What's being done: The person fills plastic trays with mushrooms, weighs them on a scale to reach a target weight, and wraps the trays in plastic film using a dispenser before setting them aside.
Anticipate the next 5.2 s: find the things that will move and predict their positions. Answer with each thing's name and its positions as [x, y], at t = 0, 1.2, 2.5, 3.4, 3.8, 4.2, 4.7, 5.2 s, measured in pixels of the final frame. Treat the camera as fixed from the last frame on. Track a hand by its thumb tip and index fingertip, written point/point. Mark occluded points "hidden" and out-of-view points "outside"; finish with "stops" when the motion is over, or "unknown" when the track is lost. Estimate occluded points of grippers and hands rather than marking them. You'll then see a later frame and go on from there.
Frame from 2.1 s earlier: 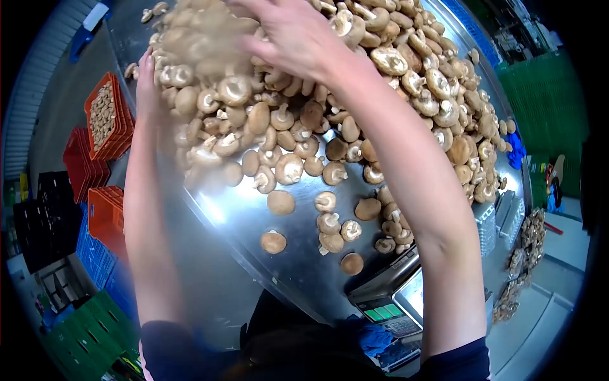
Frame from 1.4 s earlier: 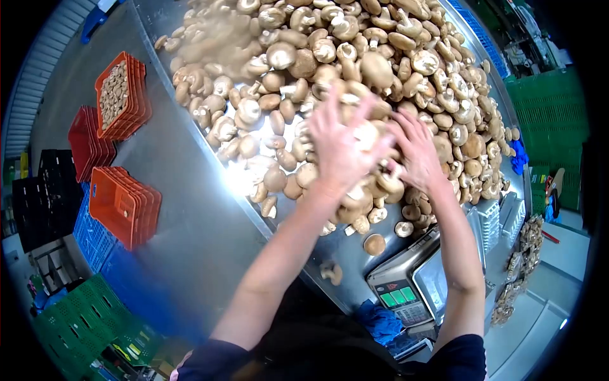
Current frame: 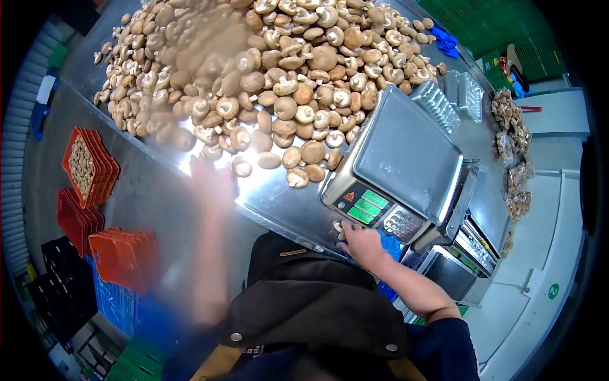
clear plastic tray for mushrooms: hidden [434, 99] [280, 126] [356, 134] [410, 168] [423, 174] stops
left hand: [228, 165]/[198, 153] [319, 176]/[329, 156] [257, 131]/[258, 121] [318, 140]/[323, 132] [386, 172]/[382, 157] [405, 165]/[415, 130] [425, 165]/[422, 136] [367, 147]/[363, 121]
right hand: [339, 241]/[346, 227] [439, 120]/[456, 99] [311, 137]/[310, 129] [391, 163]/[400, 145] [428, 192]/[440, 180] [436, 190]/[453, 171] [437, 187]/[449, 172] [452, 194]/[459, 182]

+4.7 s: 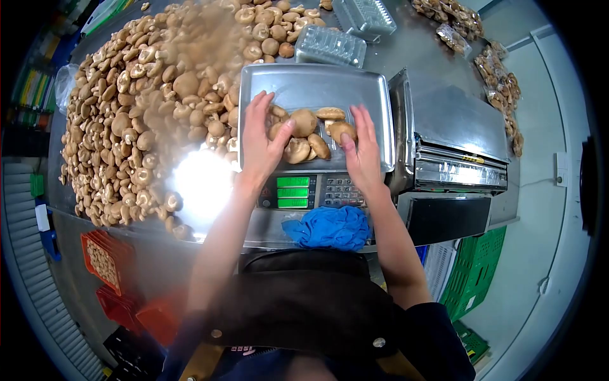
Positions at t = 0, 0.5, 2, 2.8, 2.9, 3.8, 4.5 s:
clear plastic tray for mushrooms: [309, 135] [308, 137] [323, 136] [480, 131] [480, 131] [480, 133] [460, 217]
sheet of clear plastic film: hidden hidden hidden [478, 176] [478, 176] [472, 126] [459, 214]
left hand: [296, 125]/[277, 98] [223, 150]/[209, 130] [297, 138]/[275, 113] [473, 134]/[463, 111] [456, 152]/[468, 130] [467, 115]/[451, 100] [437, 201]/[435, 199]
right hand: [337, 136]/[349, 109] [360, 134]/[372, 112] [356, 126]/[369, 107] [506, 146]/[503, 132] [510, 165]/[512, 150] [497, 121]/[494, 119] [485, 206]/[481, 209]

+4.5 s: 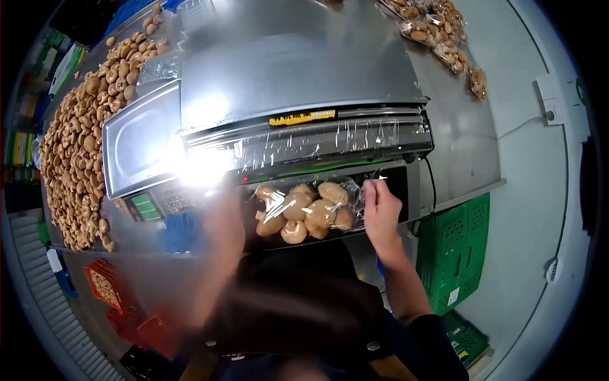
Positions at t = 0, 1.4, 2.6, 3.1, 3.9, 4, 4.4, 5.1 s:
clear plastic tray for mushrooms: [303, 210] [278, 277] hidden hidden hidden hidden hidden hidden
clear plastic tray for mushrooms: hidden hidden [124, 90] [133, 85] [120, 249] [119, 240] [97, 198] [83, 199]
sheet of clear plastic film: [303, 206] [278, 274] hidden hidden hidden hidden hidden hidden
left hand: [234, 196]/[233, 194] [249, 252]/[279, 253] [87, 217]/[74, 221] [87, 190]/[78, 195] [110, 258]/[114, 258] [110, 249]/[114, 248] [93, 205]/[93, 202] [80, 216]/[81, 209]
right hand: [368, 184]/[369, 189] [321, 236]/[309, 247] [137, 88]/[131, 67] [147, 89]/[142, 58] [126, 245]/[133, 242] [126, 233]/[130, 230] [107, 189]/[109, 187] [95, 189]/[96, 181]

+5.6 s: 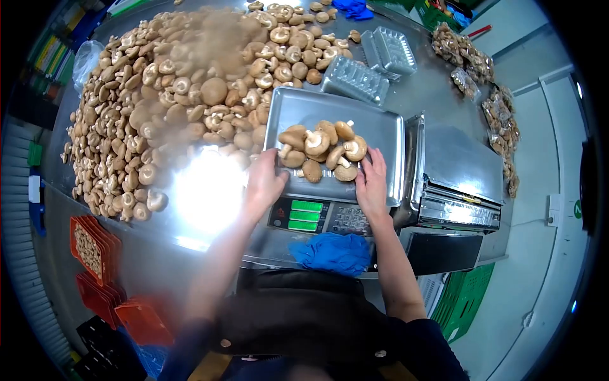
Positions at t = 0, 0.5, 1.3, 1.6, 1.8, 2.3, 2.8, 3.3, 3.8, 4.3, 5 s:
clear plastic tray for mushrooms: [321, 154] [329, 163] [329, 163] [329, 163] [329, 163] [329, 163] [370, 169] [477, 174] stops
brown shiitake mushroom: [326, 131] [333, 139] [333, 139] [333, 139] [333, 139] [333, 139] [391, 151] [501, 171] [527, 183] [527, 183] hidden
brown shiitake mushroom: hidden [255, 146] [298, 174] [312, 164] [266, 175] [245, 164] hidden hidden hidden hidden hidden
left hand: [279, 169]/[275, 150] [265, 139]/[261, 128] [306, 180]/[301, 160] [320, 168]/[318, 149] [274, 175]/[269, 158] [249, 180]/[232, 154] [313, 180]/[316, 137] [460, 174]/[461, 148] [446, 207]/[463, 194] [452, 210]/[462, 204] [453, 210]/[459, 205]
right hand: [361, 172]/[361, 154] [367, 133]/[370, 117] [376, 160]/[372, 156] [350, 162]/[357, 144] [332, 164]/[345, 135] [365, 169]/[383, 150] [396, 185]/[408, 151] [495, 181]/[489, 169] [498, 218]/[501, 205] [500, 167]/[504, 153] [469, 135]/[463, 116]

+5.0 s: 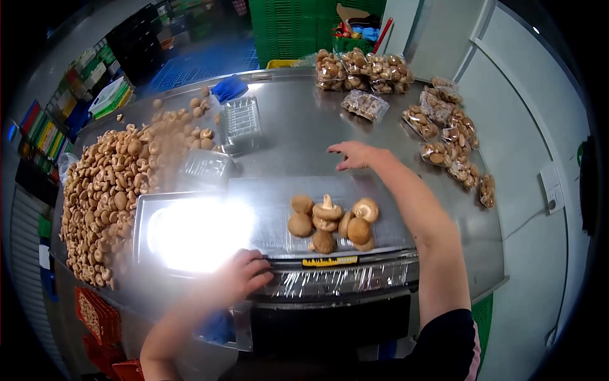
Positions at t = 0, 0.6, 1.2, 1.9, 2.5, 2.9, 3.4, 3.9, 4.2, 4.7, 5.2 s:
clear plastic tray for mushrooms: [331, 227] [331, 227] [331, 227] [331, 227] [331, 227] [336, 294] [314, 327] [288, 368] outside outside [398, 64]
sheet of clear plastic film: [333, 280] [333, 280] [333, 280] [332, 275] [332, 198] [336, 288] [316, 324] [288, 366] outside [273, 378] [401, 64]
left hand: [257, 283]/[270, 276] [262, 279]/[272, 275] [257, 279]/[261, 274] [266, 279]/[271, 276] [270, 181]/[263, 158] [294, 296]/[284, 278] [261, 316]/[259, 322] [267, 352]/[271, 359] outside/[296, 371] [272, 371]/[285, 368] [142, 309]/[137, 299]
right hand: [338, 171]/[329, 151] [316, 185]/[305, 183] [319, 232]/[310, 221] [407, 270]/[391, 263] [388, 188]/[396, 162] [385, 294]/[393, 283] [372, 312]/[373, 320] [306, 363]/[303, 358] outside [292, 373]/[288, 371] [292, 194]/[293, 177]

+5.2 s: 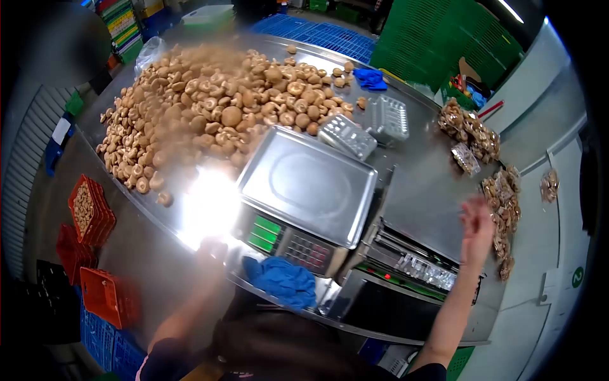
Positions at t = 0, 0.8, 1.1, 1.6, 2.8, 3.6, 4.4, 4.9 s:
left hand: [225, 248]/[224, 234] [230, 182]/[237, 166] [220, 185]/[225, 172] [216, 192]/[216, 174] [200, 196]/[205, 178] [180, 137]/[179, 128] [155, 201]/[153, 197] [127, 213]/[126, 209]
right hand: [484, 208]/[479, 198] [279, 115]/[296, 128] [240, 113]/[265, 130] [187, 134]/[212, 122] [226, 160]/[233, 142] [197, 128]/[213, 127] [368, 139]/[373, 128] [357, 156]/[360, 128]

